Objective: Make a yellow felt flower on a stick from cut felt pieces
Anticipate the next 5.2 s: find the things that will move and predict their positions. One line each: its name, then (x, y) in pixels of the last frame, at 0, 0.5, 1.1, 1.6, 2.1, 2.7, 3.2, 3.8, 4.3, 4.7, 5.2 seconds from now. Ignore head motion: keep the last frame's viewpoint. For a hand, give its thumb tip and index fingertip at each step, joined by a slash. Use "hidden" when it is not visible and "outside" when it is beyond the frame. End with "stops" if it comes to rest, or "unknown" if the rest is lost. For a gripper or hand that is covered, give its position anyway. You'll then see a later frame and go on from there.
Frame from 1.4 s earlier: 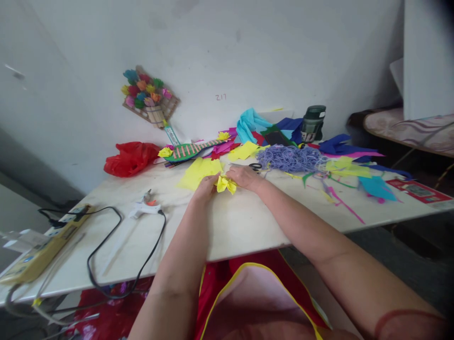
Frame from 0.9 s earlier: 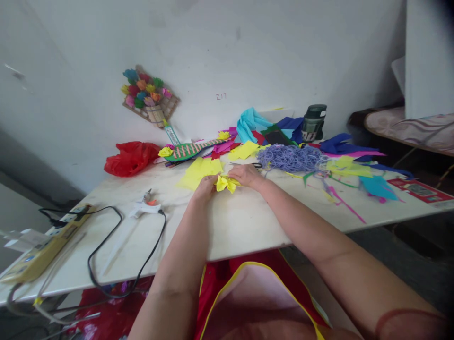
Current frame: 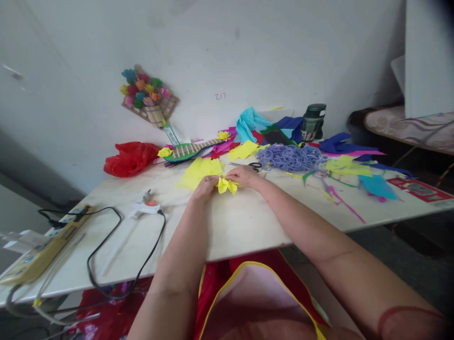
yellow felt flower: (226, 185) (228, 185) (228, 187) (228, 187) (229, 186) (227, 185) (225, 181) (225, 178) (221, 174) (216, 171) (223, 174)
left hand: (225, 180)/(221, 184) (226, 180)/(224, 183) (226, 177)/(224, 182) (228, 178)/(223, 182) (228, 180)/(225, 181) (227, 179)/(222, 180) (218, 174)/(220, 171) (224, 174)/(222, 175) (218, 170)/(215, 172) (213, 167)/(211, 169) (218, 171)/(217, 170)
right hand: (226, 178)/(226, 179) (229, 177)/(227, 178) (229, 176)/(229, 178) (229, 176)/(228, 178) (229, 177)/(227, 179) (228, 177)/(229, 178) (228, 174)/(228, 175) (230, 173)/(225, 171) (232, 168)/(230, 170) (238, 165)/(239, 169) (229, 169)/(243, 172)

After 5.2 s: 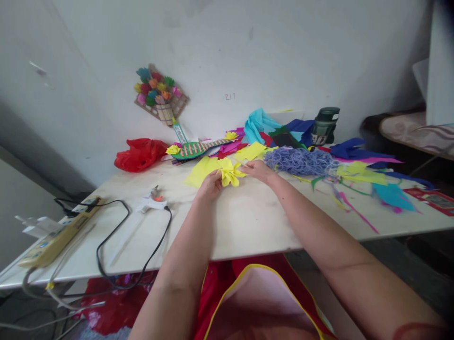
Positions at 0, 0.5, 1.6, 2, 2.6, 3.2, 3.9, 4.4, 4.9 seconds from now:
yellow felt flower: (231, 174) (232, 170) (233, 173) (232, 174) (232, 174) (232, 174) (235, 176) (236, 182) (233, 177)
right hand: (236, 169)/(250, 173) (240, 170)/(247, 173) (240, 170)/(246, 173) (241, 172)/(244, 174) (240, 172)/(245, 174) (239, 171)/(243, 174) (242, 171)/(244, 173) (243, 175)/(241, 176) (239, 170)/(240, 168)

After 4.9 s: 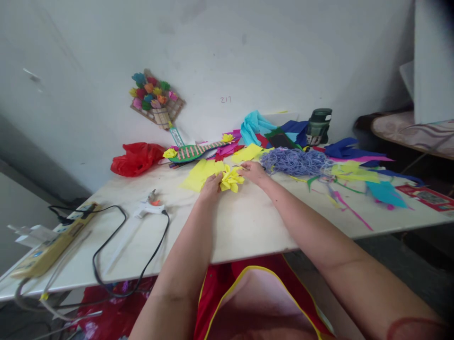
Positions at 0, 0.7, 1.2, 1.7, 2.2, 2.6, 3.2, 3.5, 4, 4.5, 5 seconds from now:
yellow felt flower: (231, 179) (230, 185) (230, 184) (230, 185) (232, 186) (233, 187) stops
right hand: (236, 172)/(237, 170) (234, 172)/(234, 172) (235, 172)/(236, 174) (235, 173)/(233, 172) (233, 173)/(235, 175) (233, 176)/(235, 178) (235, 176)/(233, 177) (236, 174)/(233, 172) (236, 175)/(233, 174) (234, 176)/(235, 179) (235, 177)/(235, 179)

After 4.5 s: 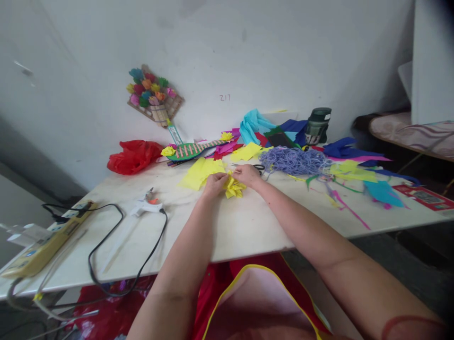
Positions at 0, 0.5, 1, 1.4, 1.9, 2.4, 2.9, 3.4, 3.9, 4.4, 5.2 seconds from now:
left hand: (230, 176)/(230, 180) (231, 177)/(232, 179) (230, 177)/(231, 177) (232, 179)/(232, 178) (228, 178)/(229, 178) (229, 178)/(226, 182) (227, 177)/(226, 180) (229, 176)/(228, 179) (227, 178)/(223, 171) (227, 178)/(226, 179) (227, 176)/(225, 179)

